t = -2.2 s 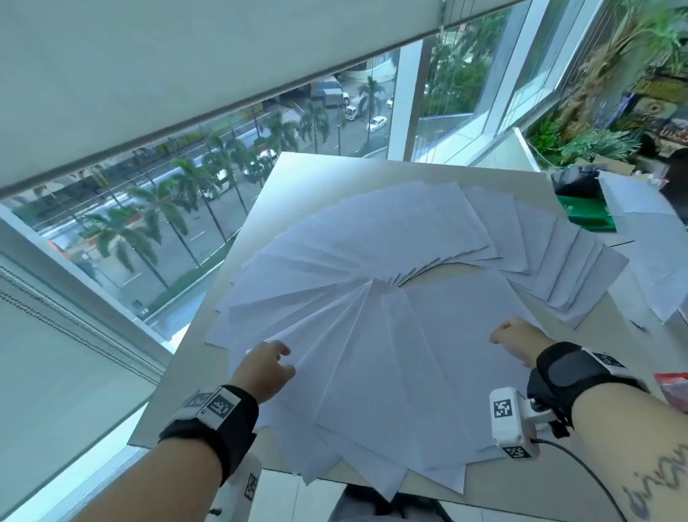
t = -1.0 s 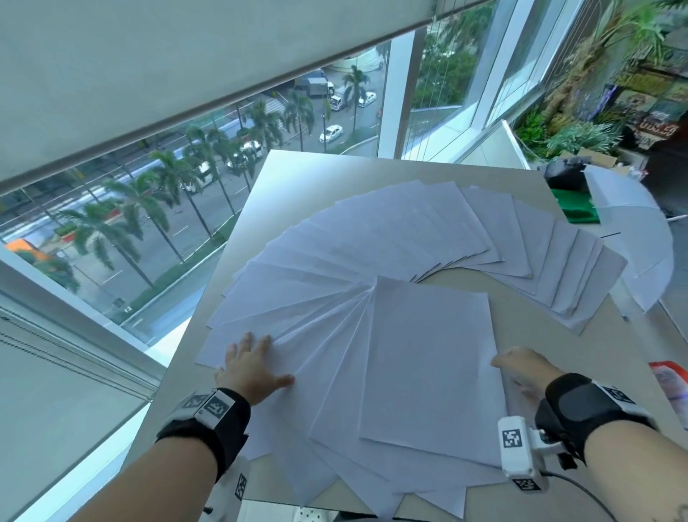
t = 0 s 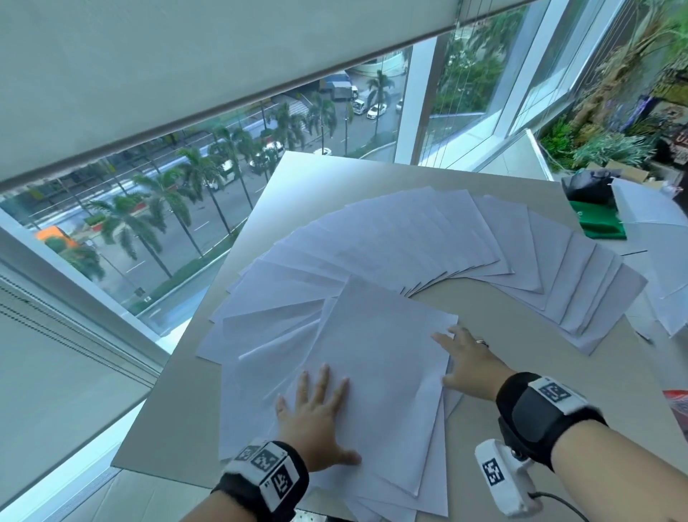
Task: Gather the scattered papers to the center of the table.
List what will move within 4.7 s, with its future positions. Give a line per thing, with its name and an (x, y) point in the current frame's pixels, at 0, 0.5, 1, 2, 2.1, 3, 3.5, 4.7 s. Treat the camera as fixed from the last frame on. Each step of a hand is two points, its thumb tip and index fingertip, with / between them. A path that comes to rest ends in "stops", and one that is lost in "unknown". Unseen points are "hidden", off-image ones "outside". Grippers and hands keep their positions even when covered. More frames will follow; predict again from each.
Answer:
white paper sheets: (371, 334) (356, 329) (344, 322) (339, 308) (340, 308) (339, 301) (351, 292) (384, 277)
left hand: (360, 457)/(345, 375) (289, 409)/(289, 341) (341, 444)/(325, 367) (265, 378)/(218, 370) (266, 382)/(219, 381) (274, 366)/(225, 365) (294, 326)/(262, 326) (363, 339)/(336, 314)
right hand: (445, 377)/(431, 332) (417, 405)/(379, 357) (366, 405)/(357, 351) (428, 279)/(436, 265) (431, 279)/(440, 264) (412, 282)/(420, 263) (422, 284)/(427, 264) (539, 314)/(563, 302)

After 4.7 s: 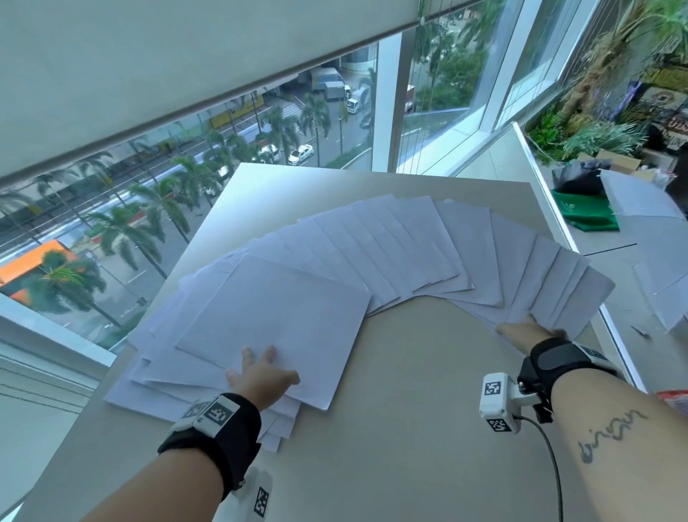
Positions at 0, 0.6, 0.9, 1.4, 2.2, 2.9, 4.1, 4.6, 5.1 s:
white paper sheets: (328, 301) (325, 296) (328, 293) (323, 286) (314, 279) (293, 296) (300, 407) (296, 400) (317, 385)
left hand: (295, 376)/(272, 346) (250, 366)/(190, 365) (265, 352)/(204, 351) (260, 341)/(214, 319) (257, 315)/(217, 292) (243, 330)/(212, 297) (202, 432)/(161, 403) (193, 409)/(184, 408) (227, 378)/(225, 370)
right hand: (500, 333)/(528, 317) (486, 296)/(508, 287) (468, 284)/(499, 270) (435, 274)/(461, 251) (414, 281)/(433, 253) (390, 306)/(401, 271) (420, 406)/(415, 380) (417, 361)/(439, 365) (413, 341)/(431, 345)

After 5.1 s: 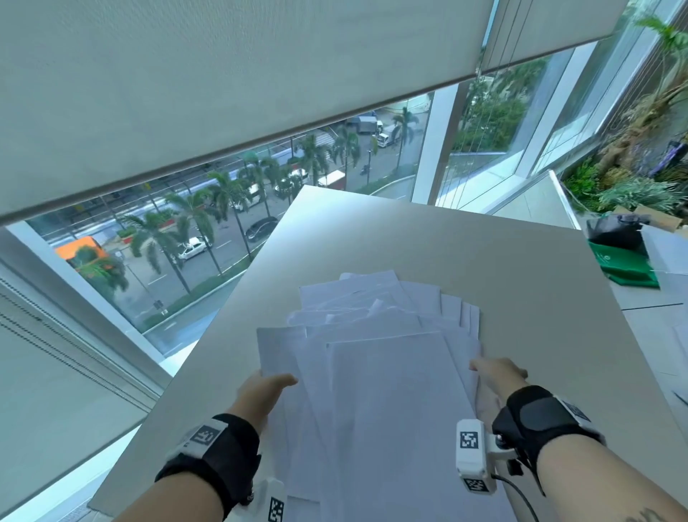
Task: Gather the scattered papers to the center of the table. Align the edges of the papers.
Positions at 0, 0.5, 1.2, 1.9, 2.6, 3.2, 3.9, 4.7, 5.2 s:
white paper sheets: (378, 400) (386, 403) (351, 443) (339, 446) (350, 450) (341, 443) (338, 442) (355, 437) (350, 448)
left hand: (302, 381)/(293, 373) (321, 398)/(313, 399) (272, 448)/(271, 446) (274, 456)/(272, 442) (279, 454)/(272, 414) (278, 439)/(262, 405) (276, 452)/(264, 420) (298, 457)/(289, 443) (282, 441)/(260, 420)
right hand: (473, 370)/(489, 377) (452, 383)/(456, 385) (428, 424)/(428, 404) (410, 443)/(414, 389) (433, 432)/(434, 432) (416, 427)/(417, 405) (418, 419)/(419, 402) (436, 438)/(441, 428) (440, 432)/(413, 410)

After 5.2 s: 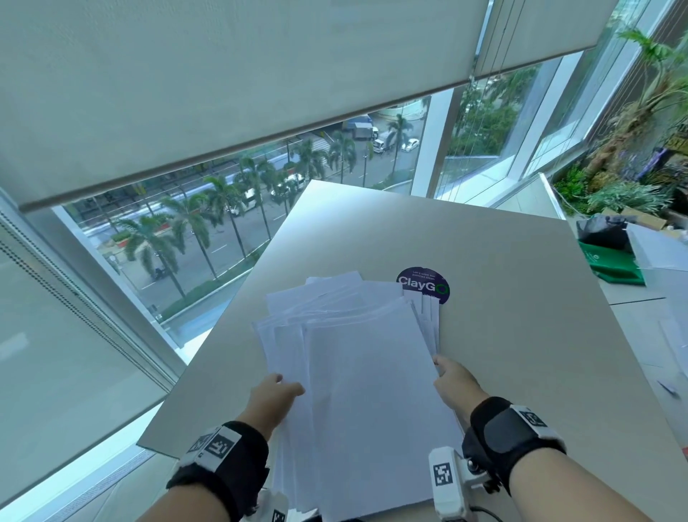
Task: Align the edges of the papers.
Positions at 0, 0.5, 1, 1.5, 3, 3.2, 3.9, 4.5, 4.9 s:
left hand: (305, 389)/(283, 377) (298, 392)/(287, 364) (304, 389)/(296, 382) (299, 399)/(297, 379) (301, 404)/(300, 401) (304, 409)/(302, 407) (314, 413)/(310, 403) (301, 412)/(295, 406) (304, 408)/(303, 393)
right hand: (441, 384)/(417, 369) (415, 385)/(424, 364) (423, 384)/(424, 385) (421, 401)/(421, 401) (439, 409)/(446, 408) (455, 401)/(446, 407) (453, 412)/(453, 404) (454, 392)/(425, 383) (422, 398)/(437, 394)

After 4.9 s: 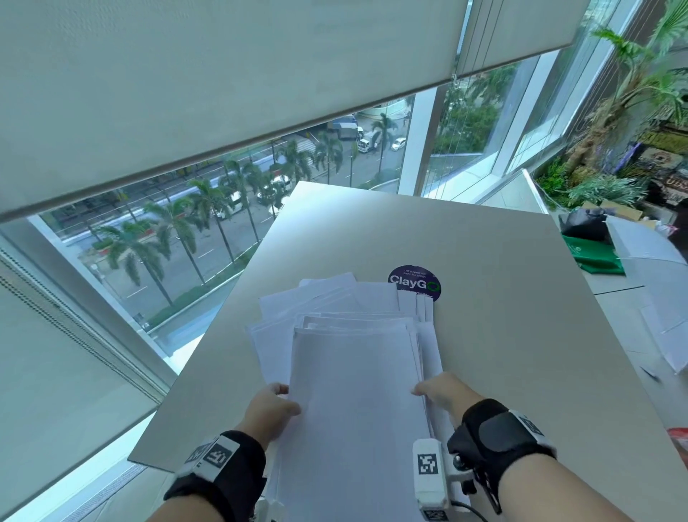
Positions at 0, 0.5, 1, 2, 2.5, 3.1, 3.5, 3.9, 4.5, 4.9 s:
white paper sheets: (353, 407) (367, 408) (356, 411) (358, 411) (358, 400) (339, 398) (338, 399) (356, 398) (357, 409) (353, 407)
left hand: (300, 413)/(298, 398) (295, 409)/(290, 385) (305, 408)/(298, 395) (320, 408)/(300, 383) (314, 397)/(316, 382) (282, 393)/(277, 394) (291, 401)/(279, 388) (315, 401)/(318, 379) (303, 396)/(280, 382) (306, 404)/(303, 404)
right hand: (418, 396)/(432, 391) (450, 392)/(449, 390) (421, 392)/(411, 379) (420, 399)/(417, 380) (415, 383)/(423, 363) (399, 370)/(403, 367) (389, 382)/(397, 383) (406, 380)/(427, 376) (426, 394)/(432, 389) (418, 399)/(426, 378)

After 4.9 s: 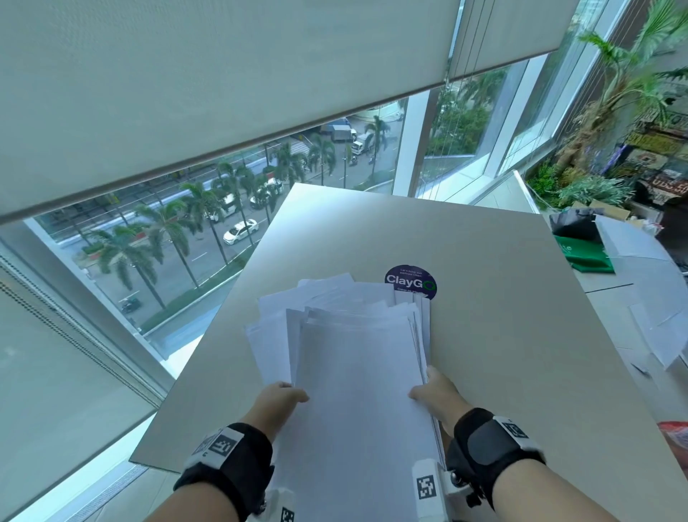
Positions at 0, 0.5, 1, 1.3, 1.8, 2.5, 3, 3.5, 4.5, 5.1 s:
left hand: (306, 402)/(303, 402) (278, 391)/(258, 380) (290, 393)/(293, 386) (298, 395)/(292, 400) (265, 399)/(273, 397) unknown
right hand: (416, 395)/(424, 375) (415, 367)/(417, 366) (432, 369)/(429, 373) (438, 384)/(441, 382) (444, 454)/(447, 449) unknown

